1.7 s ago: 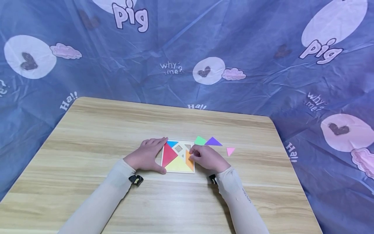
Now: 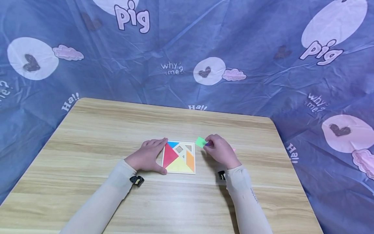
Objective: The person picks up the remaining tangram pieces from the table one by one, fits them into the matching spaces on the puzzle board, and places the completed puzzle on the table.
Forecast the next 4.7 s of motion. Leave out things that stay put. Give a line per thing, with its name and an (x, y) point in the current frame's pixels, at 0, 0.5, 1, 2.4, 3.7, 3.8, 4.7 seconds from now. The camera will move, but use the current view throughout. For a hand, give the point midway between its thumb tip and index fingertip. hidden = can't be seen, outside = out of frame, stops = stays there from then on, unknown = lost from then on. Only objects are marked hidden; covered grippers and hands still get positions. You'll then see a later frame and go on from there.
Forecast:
green square tangram piece: (200, 142) (199, 142) (200, 142) (202, 148) (202, 151) (202, 152) (201, 147)

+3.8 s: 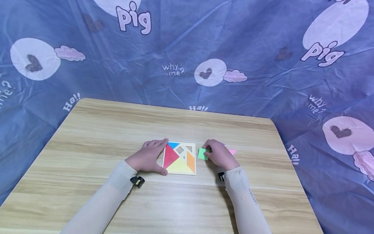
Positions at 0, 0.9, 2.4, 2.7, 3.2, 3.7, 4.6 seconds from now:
green square tangram piece: (203, 153) (202, 149) (198, 144) (197, 145) (193, 144) (187, 146) (181, 150)
right hand: (208, 153) (210, 148) (206, 143) (205, 144) (201, 145) (196, 147) (190, 149)

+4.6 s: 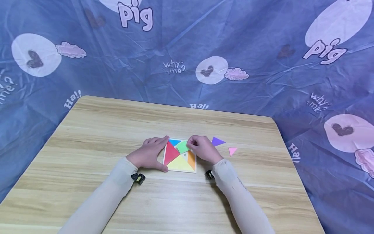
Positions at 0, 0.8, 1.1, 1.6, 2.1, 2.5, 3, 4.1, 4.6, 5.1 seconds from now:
right hand: (191, 147) (187, 146) (186, 147) (185, 148) (186, 146) (197, 143) (209, 141) (230, 147) (237, 152) (235, 155)

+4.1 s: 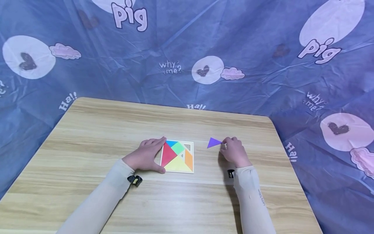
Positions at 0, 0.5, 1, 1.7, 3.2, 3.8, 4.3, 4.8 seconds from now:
small pink triangle tangram piece: hidden (228, 150) (228, 150) (212, 151) (207, 150) stops
right hand: (227, 147) (234, 152) (232, 155) (219, 152) (210, 153) (210, 151) stops

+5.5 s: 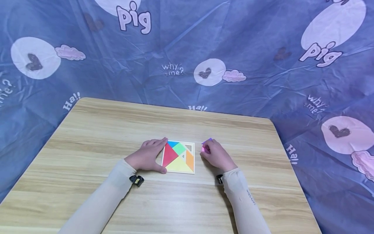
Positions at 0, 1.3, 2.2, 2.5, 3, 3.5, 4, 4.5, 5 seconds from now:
small pink triangle tangram piece: (204, 150) (204, 153) (205, 148) (205, 146) (204, 142) (203, 145) (201, 146) stops
right hand: (206, 152) (206, 157) (208, 152) (206, 149) (207, 143) stops

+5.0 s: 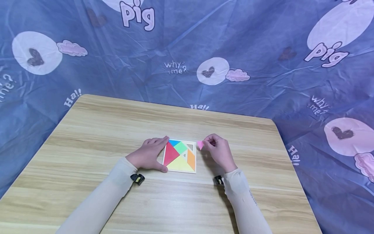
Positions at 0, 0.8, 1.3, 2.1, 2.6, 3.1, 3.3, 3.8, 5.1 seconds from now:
small pink triangle tangram piece: (200, 144) (193, 147) (187, 152) (186, 155) stops
right hand: (208, 143) (201, 146) (195, 150) (192, 152) (190, 152) (189, 152) (188, 152) (189, 153) (216, 141)

